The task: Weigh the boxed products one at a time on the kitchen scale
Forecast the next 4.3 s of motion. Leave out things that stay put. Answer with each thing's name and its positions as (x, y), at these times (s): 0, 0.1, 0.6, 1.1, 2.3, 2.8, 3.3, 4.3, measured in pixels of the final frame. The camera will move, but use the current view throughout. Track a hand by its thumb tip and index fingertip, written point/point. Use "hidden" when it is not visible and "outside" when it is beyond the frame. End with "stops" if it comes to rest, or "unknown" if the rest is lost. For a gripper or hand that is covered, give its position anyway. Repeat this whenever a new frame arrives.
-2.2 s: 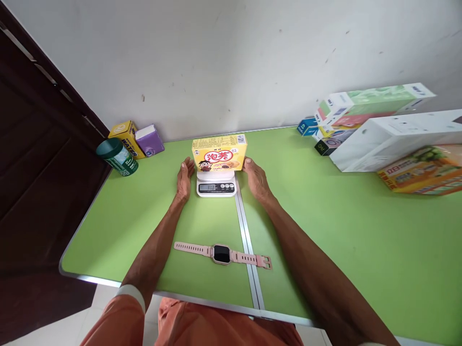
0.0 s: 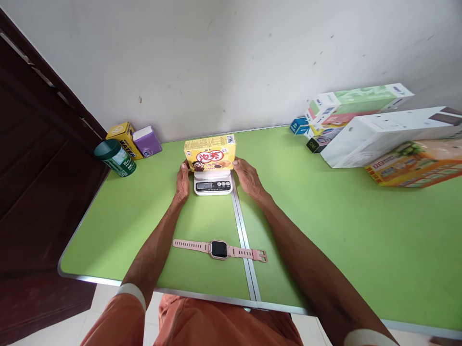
yellow snack box with red logo: (210, 154) (210, 154) (208, 153) (266, 144) outside (415, 181) stops
left hand: (182, 163)/(194, 159) (183, 163)/(194, 159) (198, 164)/(193, 158) (247, 160)/(234, 148) (388, 198)/(391, 181) (399, 251)/(390, 217) (164, 162)/(154, 153) (160, 159)/(147, 153)
right hand: (234, 161)/(223, 158) (233, 161)/(224, 158) (229, 161)/(224, 151) (288, 156)/(279, 150) (435, 188)/outside unknown

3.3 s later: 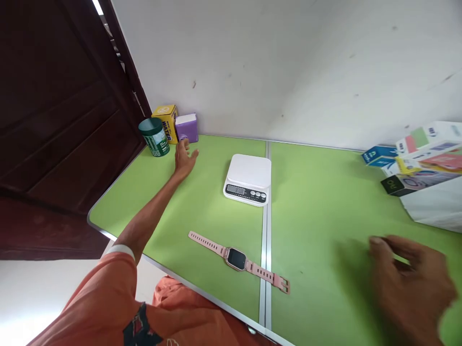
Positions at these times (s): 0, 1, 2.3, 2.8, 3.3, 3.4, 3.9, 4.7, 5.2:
purple tissue pack: (187, 128) (191, 131) (258, 157) stops
left hand: (199, 151)/(192, 139) (193, 147)/(182, 138) (239, 159)/(236, 150) (212, 155)/(222, 151) (213, 154)/(224, 152) stops

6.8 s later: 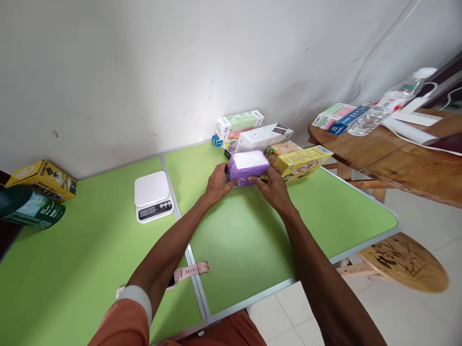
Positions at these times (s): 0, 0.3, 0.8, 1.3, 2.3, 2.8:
purple tissue pack: (248, 167) (260, 164) (265, 163) (233, 180) stops
dark green lidded tub: (30, 208) (30, 208) (30, 208) (30, 208) (37, 209) (72, 214)
left hand: (239, 180)/(230, 168) (245, 179)/(239, 173) (251, 184)/(250, 175) (178, 216)/(179, 222) (66, 206)/(39, 212) (102, 220)/(75, 212)
right hand: (245, 175)/(251, 170) (256, 175)/(266, 173) (252, 179)/(268, 162) unknown

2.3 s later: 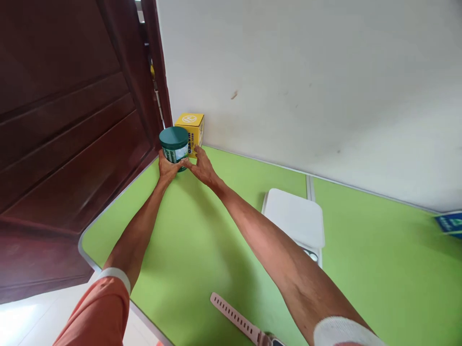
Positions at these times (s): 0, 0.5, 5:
dark green lidded tub: (175, 148) (210, 180) (310, 195)
left hand: (189, 159)/(170, 149) (217, 200)/(200, 173) (267, 192)/(264, 182)

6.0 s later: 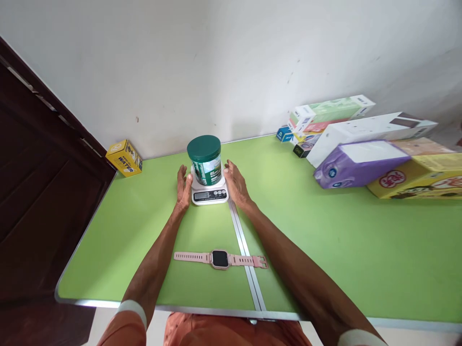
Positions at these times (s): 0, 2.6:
left hand: (190, 173)/(185, 164) (254, 202)/(250, 204)

